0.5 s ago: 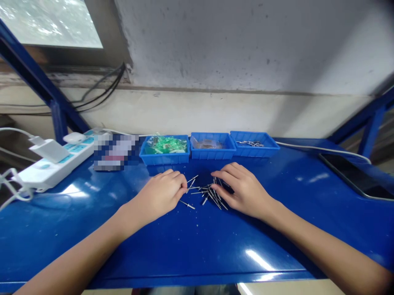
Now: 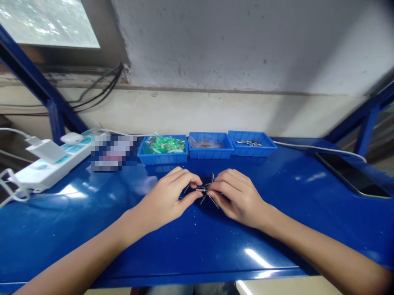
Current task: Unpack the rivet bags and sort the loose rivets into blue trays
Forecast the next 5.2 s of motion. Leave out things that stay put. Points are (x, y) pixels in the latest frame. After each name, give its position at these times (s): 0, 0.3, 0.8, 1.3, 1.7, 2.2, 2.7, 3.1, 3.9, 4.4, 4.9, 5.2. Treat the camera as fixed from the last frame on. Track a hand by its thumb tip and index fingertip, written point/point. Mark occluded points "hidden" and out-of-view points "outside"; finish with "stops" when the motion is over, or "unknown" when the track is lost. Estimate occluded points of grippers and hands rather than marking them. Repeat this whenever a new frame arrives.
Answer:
metal rivet: (202, 189) (203, 190) (205, 190) (205, 191) (245, 144) hidden hidden hidden hidden hidden hidden hidden
metal rivet: hidden hidden hidden hidden (201, 191) (203, 187) (204, 188) (205, 185) (204, 187) (242, 144) hidden hidden
metal rivet: hidden hidden hidden hidden hidden hidden hidden hidden hidden (193, 202) (202, 193) (205, 189)
left hand: (200, 193)/(199, 190) (197, 189)/(196, 193) (196, 191)/(197, 195) (198, 190)/(199, 194) (195, 192)/(194, 193) (195, 184)/(197, 190) (197, 186)/(198, 190) (197, 187)/(198, 186) (196, 186)/(196, 193) (187, 196)/(185, 202) (197, 189)/(199, 198) (199, 191)/(200, 191)
right hand: (211, 194)/(210, 192) (211, 195)/(208, 190) (213, 195)/(210, 190) (212, 197)/(209, 192) (253, 144)/(257, 138) (208, 194)/(205, 186) (210, 192)/(209, 186) (214, 189)/(212, 188) (213, 193)/(210, 188) (242, 154)/(244, 145) (210, 197)/(208, 193) (212, 191)/(211, 189)

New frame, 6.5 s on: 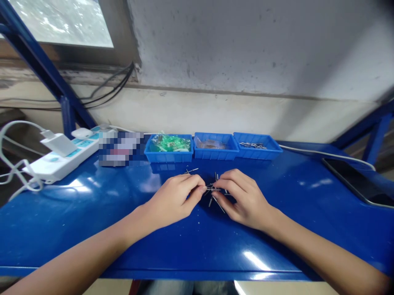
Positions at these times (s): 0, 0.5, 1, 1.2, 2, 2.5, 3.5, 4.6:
metal rivet: (211, 188) (253, 146) hidden hidden hidden hidden hidden hidden
metal rivet: hidden (190, 179) (207, 189) (207, 188) (210, 188) (209, 189) (251, 145) hidden
metal rivet: (193, 170) (193, 170) (193, 170) (193, 170) (193, 170) (193, 170) (194, 172) (210, 183)
left hand: (203, 188)/(204, 194) (187, 178)/(191, 178) (202, 188)/(206, 185) (203, 189)/(206, 184) (203, 187)/(204, 189) (203, 186)/(202, 193) (186, 173)/(186, 174) (202, 183)/(201, 188)
right hand: (216, 196)/(213, 190) (257, 148)/(264, 140) (213, 194)/(209, 189) (215, 191)/(211, 188) (215, 193)/(214, 188) (216, 195)/(212, 191) (252, 154)/(254, 146) (217, 191)/(214, 183)

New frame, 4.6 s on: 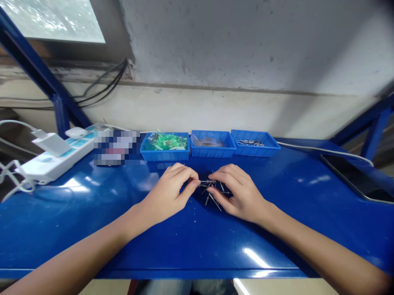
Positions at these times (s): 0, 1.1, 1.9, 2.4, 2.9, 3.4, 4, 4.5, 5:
metal rivet: (206, 181) (205, 185) (260, 134) hidden hidden hidden hidden hidden hidden
metal rivet: hidden hidden hidden (194, 192) (192, 195) (204, 191) (203, 196) (205, 185) (206, 190)
left hand: (197, 181)/(197, 186) (198, 184)/(199, 190) (196, 185)/(200, 181) (193, 179)/(195, 182) (187, 193)/(190, 191) (199, 188)/(197, 194) (199, 189)/(193, 201) (198, 185)/(197, 191) (201, 191)/(200, 194)
right hand: (212, 190)/(209, 181) (212, 191)/(209, 186) (266, 142)/(268, 136) (210, 186)/(207, 173) (210, 190)/(205, 179) (209, 196)/(207, 192) (206, 200)/(205, 199) (212, 191)/(211, 188) (211, 190)/(209, 192)

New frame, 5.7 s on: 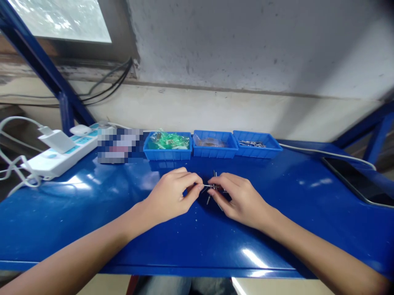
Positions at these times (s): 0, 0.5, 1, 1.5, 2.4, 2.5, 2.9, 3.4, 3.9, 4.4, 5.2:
metal rivet: (208, 186) (208, 184) (208, 184) (206, 179) (209, 184) (220, 167) (252, 146) hidden hidden hidden hidden
metal rivet: hidden hidden hidden hidden hidden (193, 192) (195, 189) (199, 181) (203, 180) stops
pile of loose metal rivets: (214, 193) (214, 193) (214, 193) (214, 193) (214, 193) (214, 193) (214, 193) (211, 196) (207, 204) (208, 209) (208, 209)
left hand: (200, 186)/(201, 191) (199, 184)/(199, 190) (200, 184)/(202, 186) (195, 177)/(196, 182) (199, 181)/(201, 184) (193, 176)/(197, 176) (190, 188)/(189, 189) (192, 178)/(197, 174) (195, 179)/(203, 172) (198, 182)/(203, 176) (201, 183)/(201, 179)
right hand: (213, 191)/(209, 184) (219, 189)/(207, 178) (216, 189)/(213, 187) (218, 190)/(210, 181) (219, 187)/(217, 186) (236, 172)/(233, 172) (257, 151)/(261, 144) (211, 188)/(204, 172) (212, 192)/(207, 180) (215, 186)/(212, 186) (217, 186)/(214, 185)

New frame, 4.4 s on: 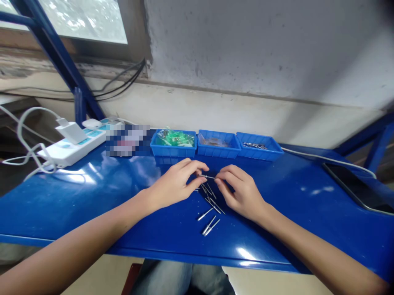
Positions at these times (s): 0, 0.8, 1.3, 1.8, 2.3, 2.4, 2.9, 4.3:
metal rivet: hidden hidden hidden hidden (197, 188) (197, 188) (201, 197) (209, 184)
left hand: (202, 177)/(207, 171) (205, 178)/(205, 174) (206, 179)/(206, 180) (207, 178)/(206, 183) (194, 185)/(192, 183) (191, 192)/(190, 187) (194, 194)/(191, 198) (204, 182)/(203, 185)
right hand: (218, 181)/(215, 181) (220, 181)/(217, 180) (219, 183)/(216, 180) (219, 185)/(216, 182) (276, 143)/(286, 137) (269, 146)/(276, 139) (225, 170)/(225, 161) (216, 187)/(215, 184)

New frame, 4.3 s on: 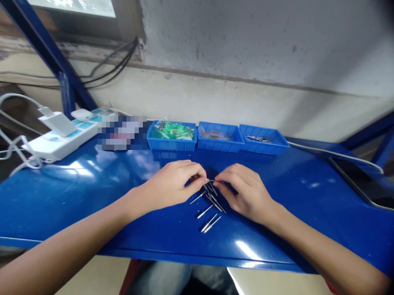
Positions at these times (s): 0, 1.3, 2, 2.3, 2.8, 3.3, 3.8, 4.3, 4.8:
metal rivet: (211, 181) (214, 175) (253, 138) hidden hidden hidden hidden hidden hidden
metal rivet: hidden hidden hidden (204, 196) (209, 186) (212, 183) (215, 180) (218, 179) (216, 176)
left hand: (205, 180)/(204, 182) (206, 181)/(204, 185) (203, 192)/(201, 194) (205, 201)/(202, 199) (204, 186)/(205, 187) (207, 182)/(209, 175) (207, 179)/(204, 183) (207, 176)/(206, 179) (205, 172)/(203, 176)
right hand: (218, 185)/(217, 182) (227, 179)/(225, 177) (252, 147)/(256, 139) (246, 150)/(249, 143) (222, 179)/(220, 166) (220, 186)/(215, 182) (221, 187)/(217, 180) (220, 188)/(220, 178) (221, 186)/(220, 175)

